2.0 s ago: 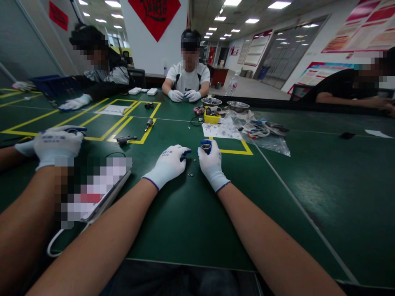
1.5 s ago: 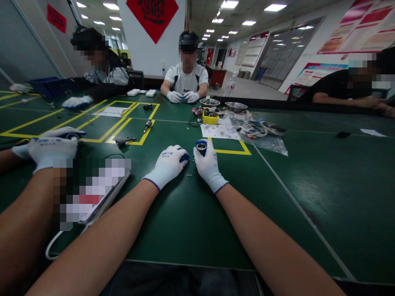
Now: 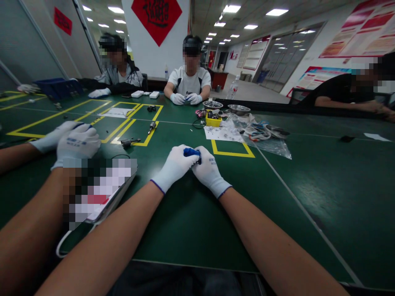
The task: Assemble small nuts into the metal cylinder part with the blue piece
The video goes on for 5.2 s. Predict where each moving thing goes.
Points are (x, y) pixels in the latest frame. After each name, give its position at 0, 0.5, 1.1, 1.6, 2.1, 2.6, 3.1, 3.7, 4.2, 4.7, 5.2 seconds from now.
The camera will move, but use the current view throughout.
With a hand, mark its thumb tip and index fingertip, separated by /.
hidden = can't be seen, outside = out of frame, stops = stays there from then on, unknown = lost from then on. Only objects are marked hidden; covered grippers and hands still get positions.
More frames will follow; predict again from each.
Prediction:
metal cylinder part with shaft: (197, 156) (195, 152) (176, 144) (173, 148) (172, 142) (174, 132) (158, 124) (149, 126) stops
metal cylinder part with shaft: (127, 144) (127, 144) (127, 144) (127, 144) (127, 144) (127, 144) (127, 144) (125, 142) (122, 140) (199, 153) (197, 149)
left hand: (196, 158)/(195, 156) (195, 154)/(192, 150) (179, 149)/(178, 140) (176, 154)/(169, 144) (184, 153)/(176, 147) (185, 140)/(177, 137) (181, 132)/(170, 130) unknown
right hand: (189, 161)/(191, 157) (191, 158)/(192, 150) (194, 154)/(199, 140) (196, 152)/(198, 146) (197, 151)/(198, 149) (197, 151)/(197, 150) (197, 151)/(197, 152) (196, 151)/(195, 155) (196, 151)/(195, 153) (191, 154)/(192, 147) (194, 152)/(191, 152)

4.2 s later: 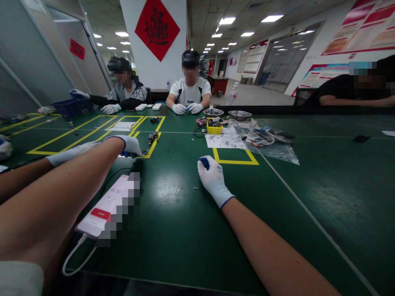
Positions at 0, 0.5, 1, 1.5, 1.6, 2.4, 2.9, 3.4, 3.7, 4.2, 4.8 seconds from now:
metal cylinder part with shaft: (128, 154) (201, 163) (199, 159) (201, 158) (201, 159) (203, 157) (207, 154) (207, 154) (204, 155) (203, 162) (199, 165)
left hand: (151, 155)/(141, 155) (205, 164)/(192, 163) (152, 142)/(139, 138) (155, 145)/(138, 142) (157, 146)/(140, 144) (191, 155)/(179, 152) (184, 155)/(192, 158) (183, 170)/(185, 168) (182, 161)/(184, 160) (191, 161)/(192, 154) (197, 167)/(196, 166)
right hand: (199, 161)/(198, 162) (193, 164)/(194, 156) (196, 162)/(194, 161) (198, 161)/(196, 161) (198, 161)/(197, 161) (200, 160)/(198, 161) (204, 158)/(205, 154) (201, 156)/(203, 152) (199, 157)/(201, 151) (199, 166)/(198, 160) (195, 170)/(193, 163)

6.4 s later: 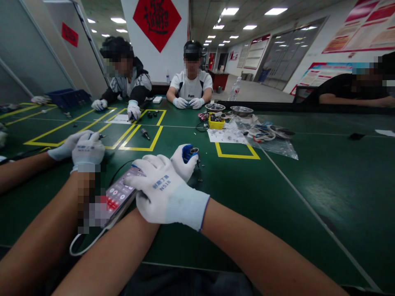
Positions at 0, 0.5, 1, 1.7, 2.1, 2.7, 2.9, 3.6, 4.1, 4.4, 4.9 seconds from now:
metal cylinder part with shaft: (193, 152) (197, 154) (206, 153) (217, 150) (214, 157) (209, 163) (208, 164) (205, 168) stops
right hand: (138, 196)/(128, 186) (137, 195)/(138, 188) (191, 157)/(188, 137) (212, 153)/(215, 146) (206, 159)/(207, 155) (201, 167)/(201, 163) (197, 168)/(200, 165) (195, 171)/(199, 170) (198, 170)/(199, 167) stops

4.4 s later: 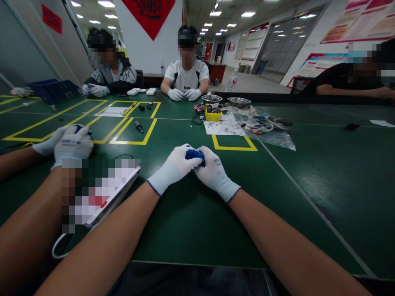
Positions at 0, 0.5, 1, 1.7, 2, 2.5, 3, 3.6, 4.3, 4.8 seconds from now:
left hand: (200, 161)/(196, 160) (197, 162)/(196, 160) (188, 152)/(192, 147) (189, 160)/(189, 161) (189, 162)/(188, 161) (188, 150)/(192, 144) (199, 152)/(199, 147) (198, 151)/(199, 144) (197, 149)/(195, 141) (199, 153)/(199, 148)
right hand: (194, 162)/(194, 159) (194, 162)/(193, 159) (198, 157)/(199, 154) (196, 158)/(197, 156) (196, 158)/(196, 156) (193, 158)/(195, 157) (191, 160)/(194, 159) (191, 158)/(199, 156) (192, 154)/(194, 150) (190, 158)/(195, 159)

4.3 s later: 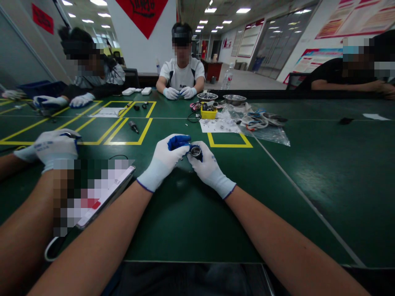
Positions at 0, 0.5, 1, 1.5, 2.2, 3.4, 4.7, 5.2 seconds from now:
metal cylinder part with shaft: (195, 150) (197, 154) (197, 156) (199, 157) (192, 156) (192, 149) (174, 149) (173, 145)
left hand: (191, 148)/(189, 140) (193, 151)/(193, 147) (195, 154)/(194, 153) (198, 157)/(195, 158) (196, 158)/(192, 158) (193, 153)/(192, 149) (176, 154)/(174, 148) (181, 157)/(175, 150)
right hand: (187, 153)/(189, 149) (185, 157)/(190, 157) (185, 159)/(187, 157) (185, 160)/(189, 159) (188, 161)/(190, 160) (190, 157)/(193, 136) stops

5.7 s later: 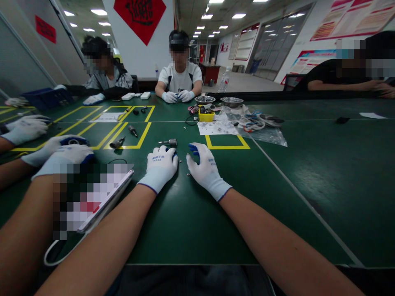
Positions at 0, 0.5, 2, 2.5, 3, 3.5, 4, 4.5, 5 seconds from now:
metal cylinder part with shaft: (171, 143) (171, 143) (170, 112) (163, 110) stops
metal cylinder part with shaft: (117, 143) (117, 143) hidden hidden hidden (203, 145) (201, 151) (200, 153) (197, 154)
left hand: (176, 156)/(174, 153) (177, 153)/(174, 149) (172, 127)/(165, 127) unknown
right hand: (187, 156)/(187, 146) (189, 153)/(188, 151) (192, 150)/(191, 150) (192, 150)/(191, 151) (192, 151)/(194, 143) (196, 149)/(198, 143) (195, 157)/(196, 153) (192, 157)/(194, 156) (190, 158)/(192, 155)

